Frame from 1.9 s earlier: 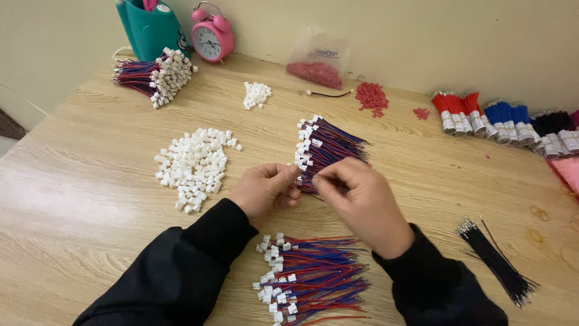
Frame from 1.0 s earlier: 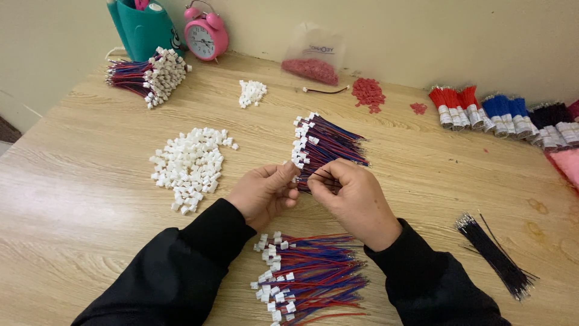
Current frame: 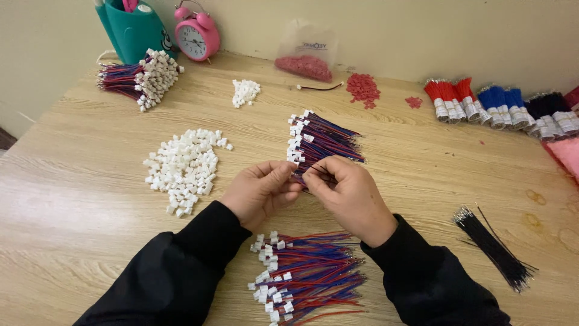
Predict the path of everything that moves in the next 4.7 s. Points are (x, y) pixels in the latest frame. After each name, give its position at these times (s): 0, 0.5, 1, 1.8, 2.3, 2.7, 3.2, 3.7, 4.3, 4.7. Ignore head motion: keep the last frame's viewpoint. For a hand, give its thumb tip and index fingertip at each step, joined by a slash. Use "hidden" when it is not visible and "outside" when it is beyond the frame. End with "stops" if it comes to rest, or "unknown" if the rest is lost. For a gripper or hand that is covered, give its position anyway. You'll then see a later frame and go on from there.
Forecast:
white connector with red and blue wires: hidden hidden hidden hidden hidden hidden (312, 234) (315, 240) (318, 202) (312, 191)
few thin black wires: (320, 173) (319, 171) (319, 170) (317, 174) (341, 144) (330, 165) (317, 189) (314, 198) (319, 178) (317, 176)
left hand: (289, 164)/(295, 169) (287, 165)/(295, 168) (288, 166)/(296, 168) (294, 170)/(298, 174) (286, 159)/(285, 162) (297, 158)/(313, 150) (285, 245)/(286, 230) (288, 236)/(289, 233) (287, 183)/(290, 180) (298, 176)/(299, 183)
right hand: (307, 175)/(309, 178) (306, 177)/(310, 180) (307, 177)/(312, 179) (304, 179)/(307, 182) (341, 139)/(336, 141) (289, 190)/(290, 193) (321, 191)/(316, 195) (319, 199)/(313, 203) (315, 179)/(309, 182) (312, 177)/(310, 180)

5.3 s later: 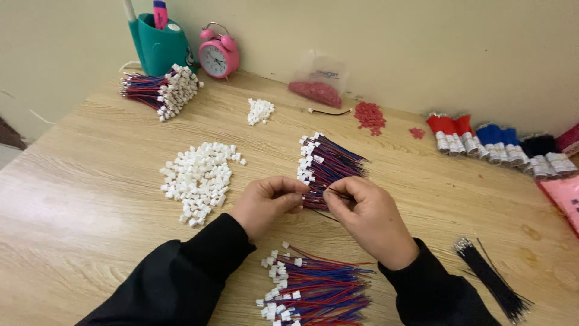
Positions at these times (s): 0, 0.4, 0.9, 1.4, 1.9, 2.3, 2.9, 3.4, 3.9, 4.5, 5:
white connector with red and blue wires: (321, 261) (321, 261) (321, 261) (321, 261) (321, 261) (321, 261) (320, 260) (314, 215) (311, 206) stops
few thin black wires: (338, 193) (337, 198) (334, 197) (335, 199) (331, 202) (326, 187) (318, 210) (324, 203) stops
left hand: (302, 197)/(305, 188) (304, 204)/(306, 192) (300, 200)/(305, 188) (302, 200)/(307, 189) (305, 201)/(307, 190) (298, 199)/(301, 188) (290, 248)/(295, 243) (293, 205)/(299, 203) (296, 195)/(303, 194) (297, 196)/(304, 194) (299, 199)/(306, 197)
right hand: (328, 195)/(326, 195) (327, 197)/(325, 196) (324, 198)/(322, 200) (322, 202)/(321, 201) (320, 201)/(319, 201) (327, 189)/(321, 186) (312, 209)/(311, 211) (317, 202)/(314, 204) (318, 202)/(317, 205) (319, 204)/(319, 208) (320, 203)/(320, 209)

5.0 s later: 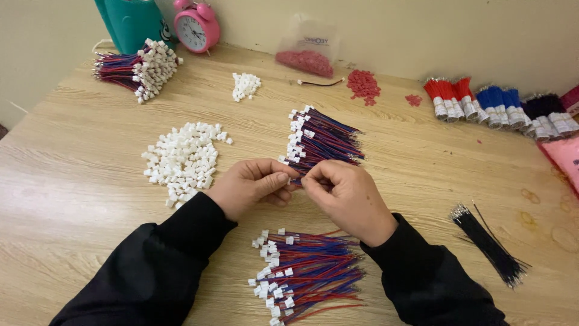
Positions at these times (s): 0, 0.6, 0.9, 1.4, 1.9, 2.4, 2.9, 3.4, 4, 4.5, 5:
white connector with red and blue wires: (300, 185) (305, 185) (311, 184) (325, 189) (322, 188) (322, 188) (322, 187) (322, 188) hidden hidden hidden
bunch of black wires: hidden hidden hidden hidden (484, 238) (505, 222) (540, 203) (557, 206) outside outside outside
pair of loose black wires: hidden hidden hidden hidden hidden hidden (487, 308) (487, 308) (487, 308) (521, 285) (500, 260)
left hand: (286, 177)/(294, 174) (289, 177)/(295, 173) (295, 176)/(300, 173) (286, 173)/(290, 160) (277, 173)/(283, 162) (278, 176)/(285, 168) (278, 179)/(285, 171) (280, 180)/(287, 172) (445, 288)/(439, 265) (498, 287)/(491, 286) (471, 251)/(470, 245)
right hand: (306, 179)/(308, 186) (303, 179)/(307, 187) (314, 177)/(309, 180) (475, 238)/(492, 231) (472, 238)/(485, 240) (496, 220)/(505, 225) (527, 205)/(525, 210) (520, 202)/(527, 206) outside outside outside

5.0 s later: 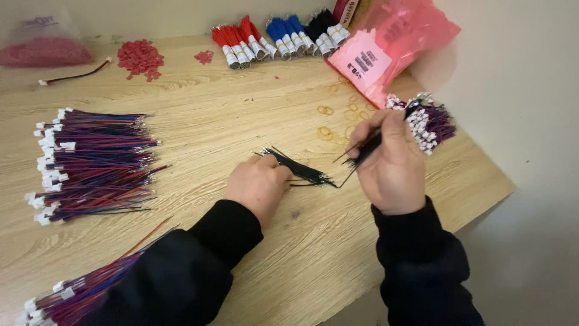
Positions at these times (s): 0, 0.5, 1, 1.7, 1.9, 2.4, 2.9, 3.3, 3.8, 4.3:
white connector with red and blue wires: hidden hidden hidden hidden hidden (129, 268) (87, 246) (68, 227) (88, 220) (79, 220)
bunch of black wires: (375, 140) (288, 198) (164, 239) (99, 247) (108, 252) (54, 219) (38, 211) (56, 215) (54, 206) (54, 211)
pair of loose black wires: (300, 184) (239, 204) stops
left hand: (286, 185)/(284, 181) (185, 169)/(187, 151) (42, 266)/(57, 217) (48, 309)/(54, 284) (43, 305)/(52, 285) (92, 280)/(90, 271) (62, 269)/(70, 250) (44, 239)/(48, 222) (48, 227)/(54, 216) (48, 231)/(53, 216)
right hand: (403, 110)/(375, 123) (278, 203)/(268, 203) (157, 253)/(162, 252) (84, 262)/(94, 258) (100, 266)/(112, 262) (38, 234)/(47, 229) (16, 225)/(26, 224) (49, 226)/(54, 227) (37, 222)/(42, 220) (38, 225)/(43, 226)

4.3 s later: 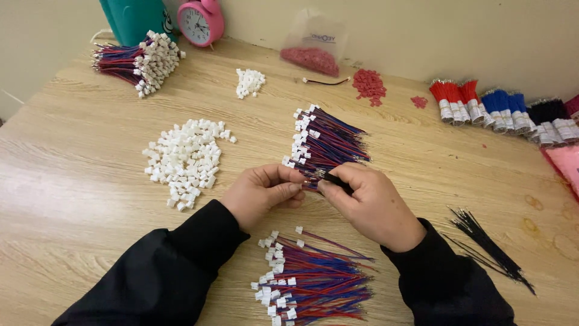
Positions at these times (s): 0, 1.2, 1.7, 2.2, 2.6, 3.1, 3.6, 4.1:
white connector with red and blue wires: (317, 190) (313, 193) (327, 197) hidden hidden hidden hidden hidden
white connector with red and blue wires: (335, 244) (335, 244) (335, 244) (332, 229) (318, 196) (317, 194) (313, 191) (313, 191)
bunch of black wires: (337, 182) (327, 186) (350, 152) (328, 174) (324, 182) (329, 180) stops
left hand: (298, 187)/(302, 178) (303, 190)/(305, 174) (304, 204)/(311, 190) (304, 233)/(303, 226) (300, 193)/(303, 182) (298, 185)/(302, 181) stops
right hand: (325, 186)/(322, 188) (317, 188)/(316, 190) (347, 154)/(347, 164) (321, 174)/(321, 187) (317, 186)/(314, 194) (313, 185)/(312, 186) (317, 186)/(317, 186) (318, 186)/(317, 192)

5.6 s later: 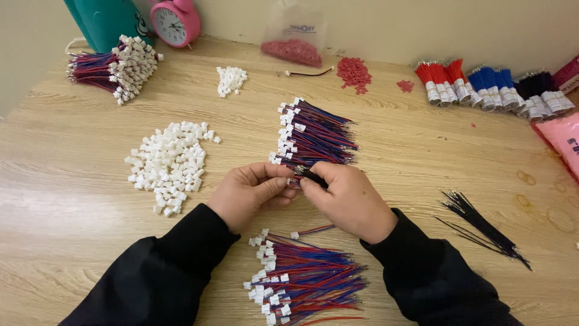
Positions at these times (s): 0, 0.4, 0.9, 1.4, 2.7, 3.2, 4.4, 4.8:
white connector with red and blue wires: (300, 186) (301, 188) (316, 192) (316, 198) hidden hidden hidden hidden
white connector with red and blue wires: (317, 229) (317, 229) (317, 229) (325, 228) (310, 220) (311, 210) (301, 197) (301, 198)
bunch of black wires: (314, 177) (312, 180) (360, 133) (324, 151) (297, 183) (306, 175) (308, 181) (306, 182)
left hand: (285, 180)/(291, 174) (288, 182)/(293, 176) (284, 179)/(289, 172) (306, 240)/(299, 224) (287, 186)/(289, 183) (282, 183)/(287, 178) (282, 182)/(286, 175) (286, 185)/(290, 179)
right hand: (304, 181)/(310, 189) (301, 184)/(307, 189) (351, 131)/(342, 147) (320, 154)/(319, 166) (294, 184)/(297, 199) (300, 180)/(298, 184) (299, 184)/(302, 192) (293, 182)/(295, 194)

